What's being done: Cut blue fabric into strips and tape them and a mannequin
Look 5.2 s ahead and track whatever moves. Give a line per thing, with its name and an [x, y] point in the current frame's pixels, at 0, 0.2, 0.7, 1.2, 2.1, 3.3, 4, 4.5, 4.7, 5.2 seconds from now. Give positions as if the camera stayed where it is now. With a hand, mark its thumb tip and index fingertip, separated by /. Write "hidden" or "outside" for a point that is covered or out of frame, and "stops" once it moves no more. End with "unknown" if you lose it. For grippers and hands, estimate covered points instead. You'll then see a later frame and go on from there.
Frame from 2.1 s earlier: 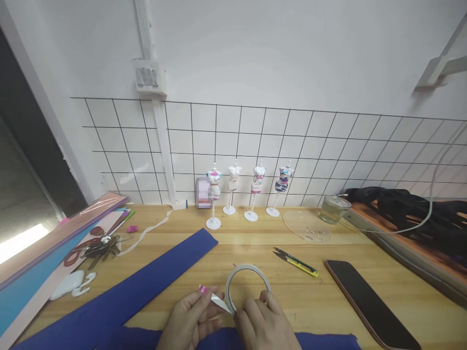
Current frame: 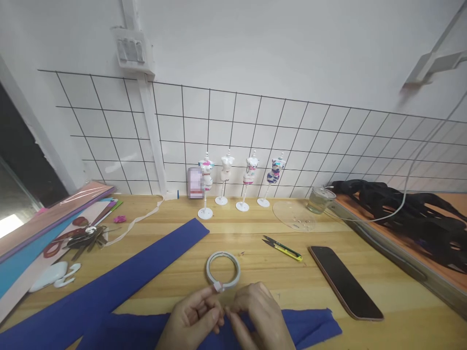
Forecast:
left hand: [219, 307]/[222, 286] [225, 313]/[230, 297] [215, 300]/[216, 295] [224, 316]/[221, 327] [224, 315]/[220, 327] [222, 321]/[223, 337] [221, 326]/[223, 336] [225, 311]/[215, 319] [228, 315]/[215, 317] [223, 339]/[226, 319]
right hand: [234, 306]/[232, 315] [231, 310]/[227, 302] [230, 317]/[222, 329] [233, 310]/[224, 315] [233, 310]/[224, 321] [229, 316]/[227, 331] [227, 309]/[225, 324] [226, 317]/[223, 330] [227, 313]/[224, 327] [232, 308]/[229, 319]

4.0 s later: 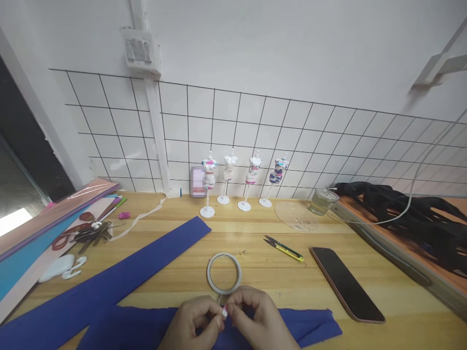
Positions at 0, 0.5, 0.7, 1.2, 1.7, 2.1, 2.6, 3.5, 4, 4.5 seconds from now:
yellow and black thread snips: [284, 249] [284, 249] [284, 249] [284, 249] [284, 249] [284, 249] [284, 249] [284, 249] [278, 250] [252, 297]
small pink fabric piece: [224, 311] [225, 310] [225, 310] [226, 309] [225, 318] [227, 315] [229, 312] [230, 295] [222, 283] [222, 282]
left hand: [222, 320]/[224, 331] [226, 306]/[216, 314] [229, 311]/[216, 312] [224, 334]/[227, 315] [226, 343]/[230, 318] [228, 335]/[225, 294] [228, 340]/[230, 316] [229, 326]/[230, 304] [224, 311]/[223, 285] [226, 313]/[223, 286]
right hand: [228, 305]/[226, 319] [227, 312]/[224, 325] [228, 309]/[224, 322] [233, 304]/[230, 315] [237, 287]/[232, 312] [224, 315]/[226, 322] [229, 301]/[227, 317] [266, 256]/[259, 252] [285, 256]/[276, 246] [253, 293]/[254, 314]

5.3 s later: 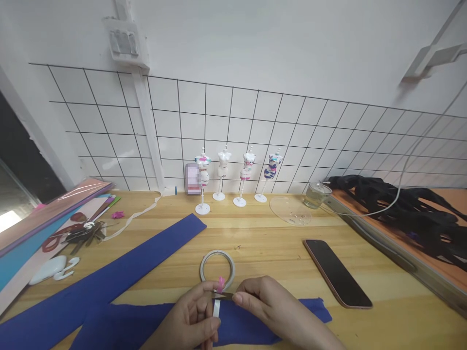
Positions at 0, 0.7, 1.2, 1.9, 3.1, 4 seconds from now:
white tape roll: [217, 270] [217, 270] [217, 270] [217, 270] [216, 270] [252, 251]
yellow and black thread snips: [233, 297] [233, 297] [232, 304] [230, 302] [279, 260] [279, 260]
small pink fabric piece: [221, 283] [220, 289] [213, 305] hidden [209, 292] [190, 272]
left hand: [221, 318]/[222, 286] [220, 316]/[219, 282] [215, 291]/[220, 304] [205, 279]/[207, 287] [209, 281]/[207, 289] [190, 264]/[190, 273]
right hand: [235, 294]/[246, 315] [236, 296]/[247, 317] [228, 313]/[238, 321] [225, 314]/[228, 306] [232, 293]/[222, 281] [247, 260]/[246, 265]

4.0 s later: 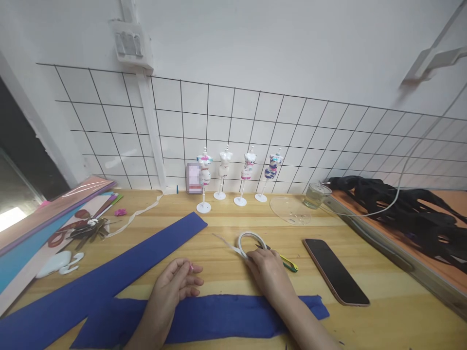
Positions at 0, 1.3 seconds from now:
left hand: [192, 260]/[192, 268] [216, 284]/[214, 305]
right hand: [247, 257]/[246, 263] [222, 294]/[212, 293]

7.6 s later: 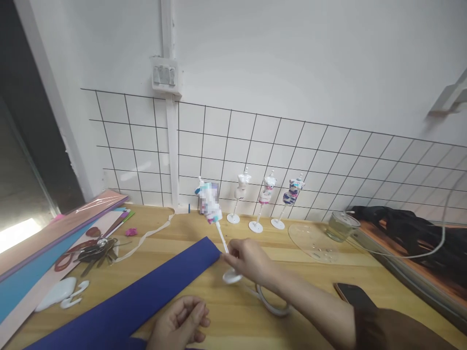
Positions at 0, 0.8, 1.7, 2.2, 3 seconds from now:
yellow and black thread snips: hidden [317, 317] [317, 317] [317, 317] [328, 299]
mini mannequin with teal and pink trim: [211, 206] [207, 280] [206, 278] [213, 284] [214, 283]
left hand: [204, 301]/[203, 308] [229, 342]/outside [225, 338]/outside [231, 339]/outside [238, 348]/outside
right hand: [225, 255]/[233, 262] [224, 327]/[218, 323] [228, 340]/outside [231, 345]/outside [342, 308]/[328, 310]

